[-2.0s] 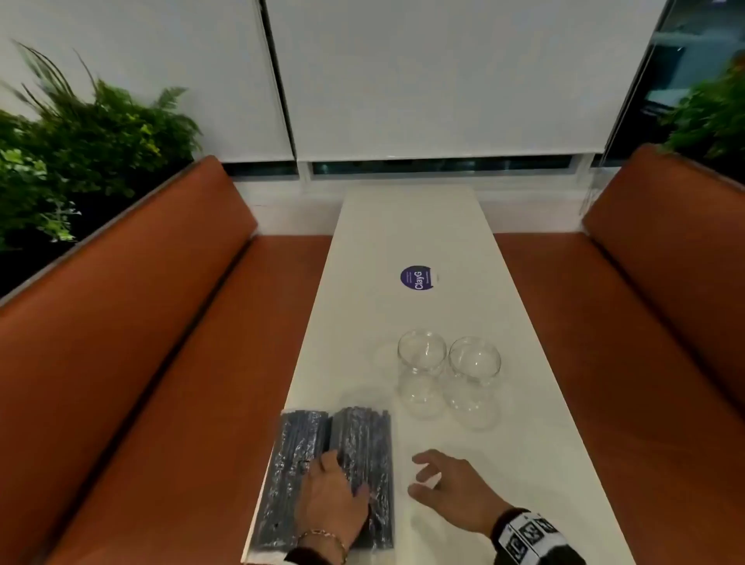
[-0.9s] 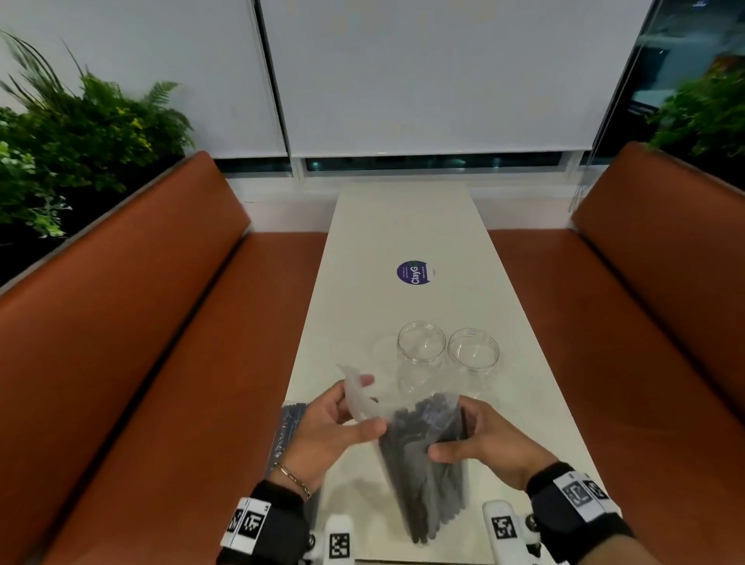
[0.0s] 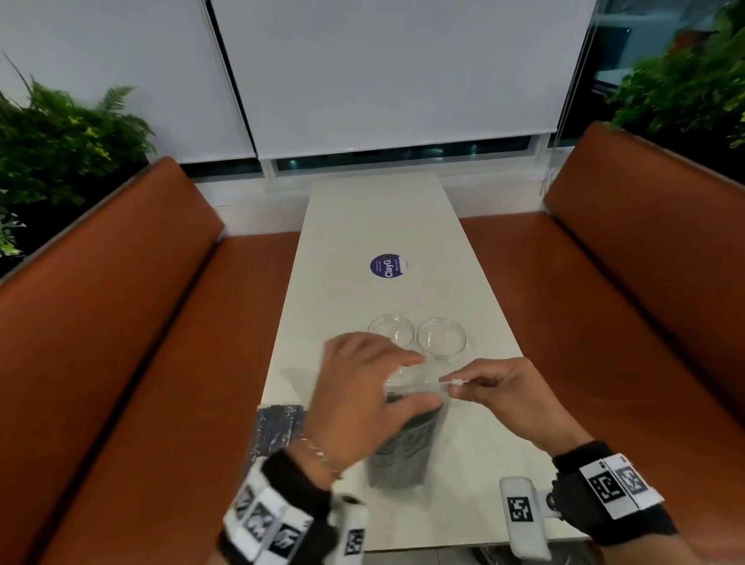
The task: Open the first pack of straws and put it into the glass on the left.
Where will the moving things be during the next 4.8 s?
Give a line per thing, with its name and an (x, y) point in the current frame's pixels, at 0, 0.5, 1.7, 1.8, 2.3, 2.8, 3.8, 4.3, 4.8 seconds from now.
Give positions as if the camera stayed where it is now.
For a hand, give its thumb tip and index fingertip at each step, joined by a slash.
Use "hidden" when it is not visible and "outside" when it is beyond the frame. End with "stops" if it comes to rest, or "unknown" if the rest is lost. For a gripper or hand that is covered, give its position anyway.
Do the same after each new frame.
bundle of thick black straws: (403, 448) (416, 436) (407, 419) (407, 419) (407, 416) (404, 417) (391, 403) (303, 372) (318, 347)
wide clear plastic bag: (405, 440) (418, 429) (406, 425) (406, 430) (401, 438) (399, 447) (386, 442) (269, 395) (304, 349)
clear glass jar: (391, 334) (391, 334) (391, 334) (391, 334) (391, 334) (391, 334) (391, 334) (391, 334) (377, 358)
left hand: (442, 404)/(425, 368) (420, 381)/(412, 382) (443, 469)/(424, 423) (442, 471)/(423, 429) (437, 467)/(422, 439) (434, 465)/(424, 462) (418, 448)/(402, 453) (307, 421)/(290, 420) (304, 378)/(298, 352)
right hand: (452, 390)/(448, 384) (466, 390)/(464, 388) (398, 448)/(397, 436) (397, 459)/(392, 447) (407, 419)/(406, 401) (411, 443)/(408, 430) (408, 448)/(399, 412) (379, 365)/(390, 304) (364, 382)/(381, 299)

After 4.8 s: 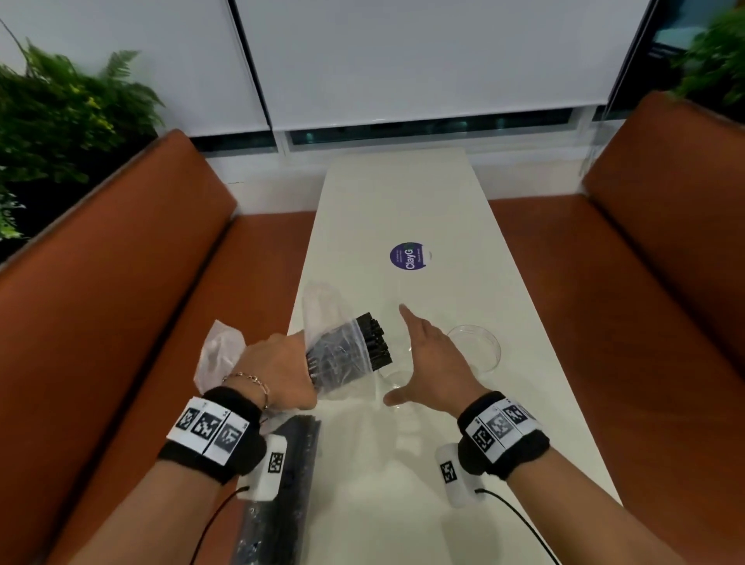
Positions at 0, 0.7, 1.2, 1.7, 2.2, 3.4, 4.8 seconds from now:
bundle of thick black straws: (332, 361) (364, 352) (386, 358) (362, 317) (394, 355) (398, 361) (398, 361)
wide clear plastic bag: (317, 363) (351, 340) (304, 297) (354, 284) (384, 332) (326, 314) outside
clear glass jar: (399, 375) (399, 388) (390, 384) (392, 387) (395, 391) stops
left hand: (316, 398)/(309, 367) (322, 366)/(328, 346) (369, 335)/(356, 331) (423, 341)/(416, 326) (386, 298)/(325, 244) (236, 250)/(218, 225) (353, 514)/(334, 555)
right hand: (383, 402)/(405, 305) (385, 394)/(384, 338) (371, 398)/(381, 347) (393, 382)/(394, 364) (369, 387)/(395, 343) (399, 376)/(422, 283) outside

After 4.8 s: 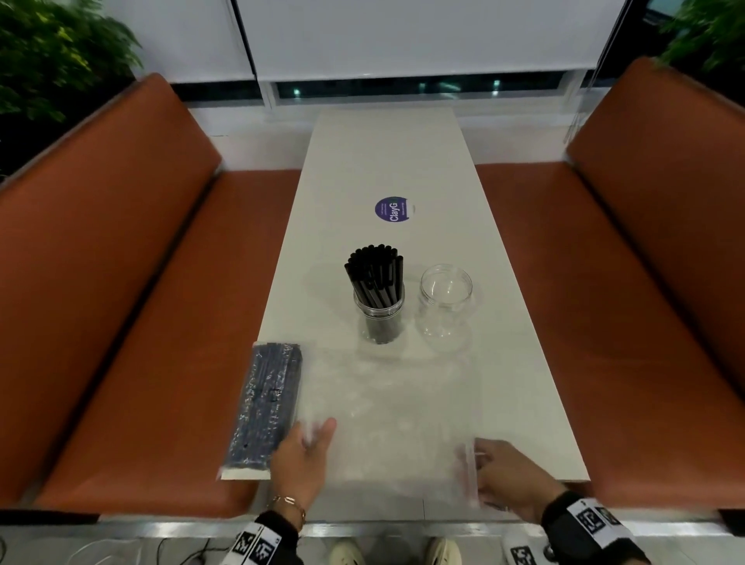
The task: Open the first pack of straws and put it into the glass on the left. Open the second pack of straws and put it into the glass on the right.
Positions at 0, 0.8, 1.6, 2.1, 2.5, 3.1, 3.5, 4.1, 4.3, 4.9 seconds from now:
wide clear plastic bag: (390, 429) (408, 410) stops
bundle of thin black straws: (265, 403) (265, 396) (380, 348) (410, 351) (419, 361) (411, 372) (415, 377) (423, 324) (418, 302) (446, 317)
narrow clear plastic wrapper: (265, 403) (264, 396) (378, 325) (416, 325) (422, 346) (412, 386) (422, 395) (420, 340) (419, 304) (456, 317)
left hand: (333, 420)/(315, 449) (299, 420)/(233, 388) (413, 400)/(368, 353) (440, 394)/(402, 341) (443, 389)/(426, 376) (446, 415)/(406, 344) (445, 400)/(418, 376) (435, 373)/(416, 342) (429, 343)/(403, 316) (480, 301)/(458, 312)
right hand: (476, 489)/(454, 475) (454, 430)/(479, 401) (461, 291)/(414, 310) (427, 359)/(426, 304) (394, 400)/(408, 351) (399, 411)/(401, 388) (403, 443)/(410, 405) (446, 320)/(465, 266) (439, 314)/(460, 247) (450, 313)/(434, 260)

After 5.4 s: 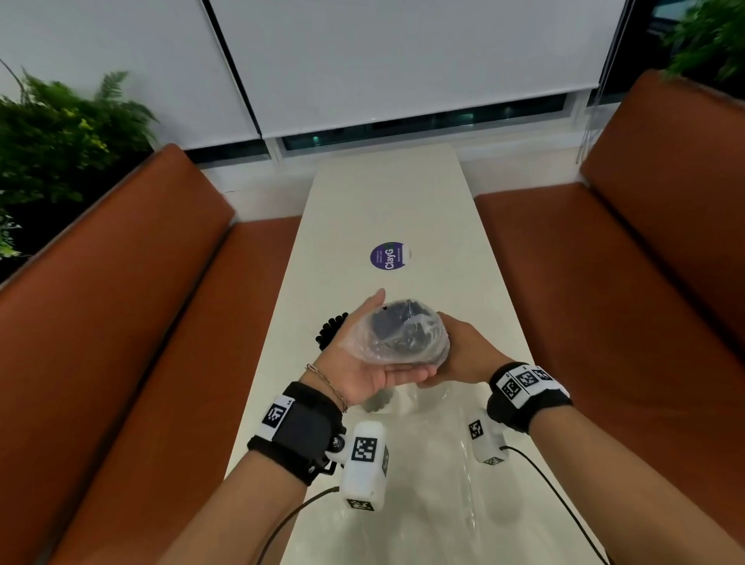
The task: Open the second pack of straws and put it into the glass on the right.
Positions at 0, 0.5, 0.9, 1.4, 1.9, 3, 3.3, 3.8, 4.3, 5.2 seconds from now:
bundle of thin black straws: (405, 331) (408, 314) (406, 309) (417, 313) (427, 324) (416, 351) stops
narrow clear plastic wrapper: (402, 335) (401, 302) (399, 294) (414, 298) (425, 294) (311, 317) (338, 406) (354, 527) (365, 495) (251, 452)
clear glass jar: hidden (424, 369) (425, 365) (426, 368) (430, 375) (416, 389) stops
left hand: (405, 291)/(426, 322) (430, 289)/(405, 281) (410, 264)/(384, 262) (426, 261)/(393, 273) (417, 236)/(401, 264) (149, 301)/(152, 298) (206, 422)/(214, 428) (269, 483)/(281, 482) (252, 449)/(276, 478) (312, 468)/(290, 458)
right hand: (419, 386)/(418, 330) (408, 381)/(416, 327) (408, 371)/(416, 325) (401, 373)/(417, 332) (408, 383)/(427, 326) (413, 387)/(408, 303) (432, 392)/(433, 409) (431, 484)/(430, 484) (483, 457)/(469, 474) (426, 459)/(457, 429)

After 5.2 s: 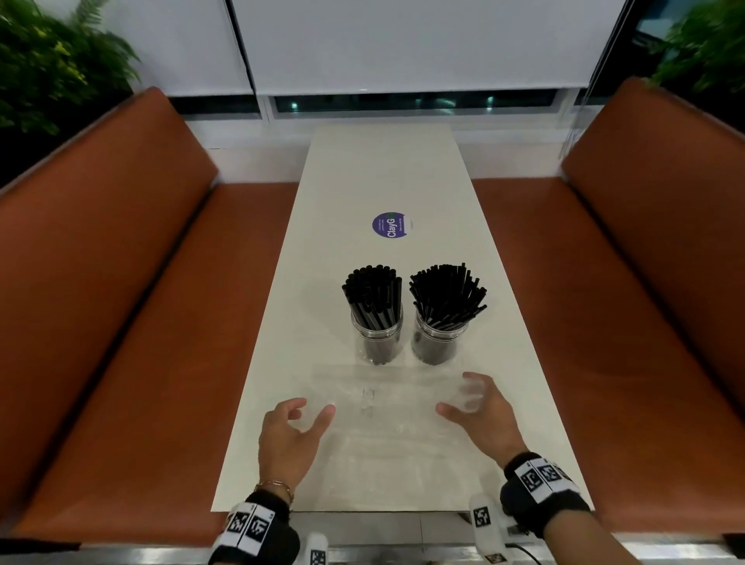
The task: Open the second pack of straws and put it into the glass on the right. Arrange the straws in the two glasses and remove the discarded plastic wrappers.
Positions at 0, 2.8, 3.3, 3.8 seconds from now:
bundle of thick black straws: (376, 308) (353, 294) (354, 292) (365, 302)
right hand: (437, 402)/(463, 378) (321, 301)/(335, 263) (319, 299)/(334, 263) (356, 285)/(383, 229)

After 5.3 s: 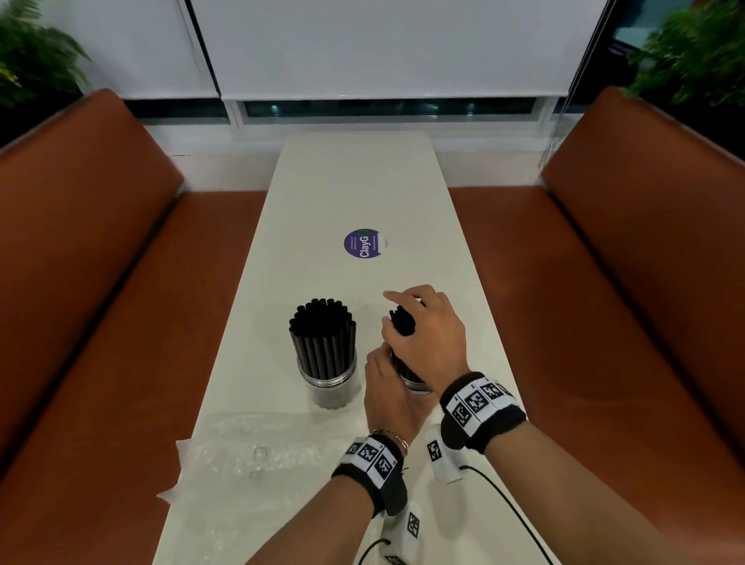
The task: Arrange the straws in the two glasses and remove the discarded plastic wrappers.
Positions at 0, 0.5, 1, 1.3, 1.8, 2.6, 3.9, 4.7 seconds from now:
wide clear plastic bag: (274, 501) (274, 501) (274, 501) (274, 501) (274, 501) (274, 501) (259, 548) outside
bundle of thin black straws: (404, 338) (403, 351) (404, 355) (400, 354) (401, 350) (417, 345) stops
narrow clear plastic wrapper: (262, 458) (262, 458) (262, 458) (262, 458) (262, 458) (262, 458) (295, 464) (305, 517)
left hand: (446, 382)/(397, 343) (447, 383)/(396, 343) (441, 381)/(388, 344) (439, 382)/(385, 344) (433, 400)/(372, 352) (381, 465)/(353, 408) (215, 496)/(197, 529) outside
right hand: (387, 318)/(388, 295) (390, 309)/(389, 308) (382, 309)/(384, 305) (377, 311)/(381, 302) (373, 312)/(383, 296) (493, 305)/(496, 297) (345, 451)/(364, 462) (416, 519)/(381, 535)

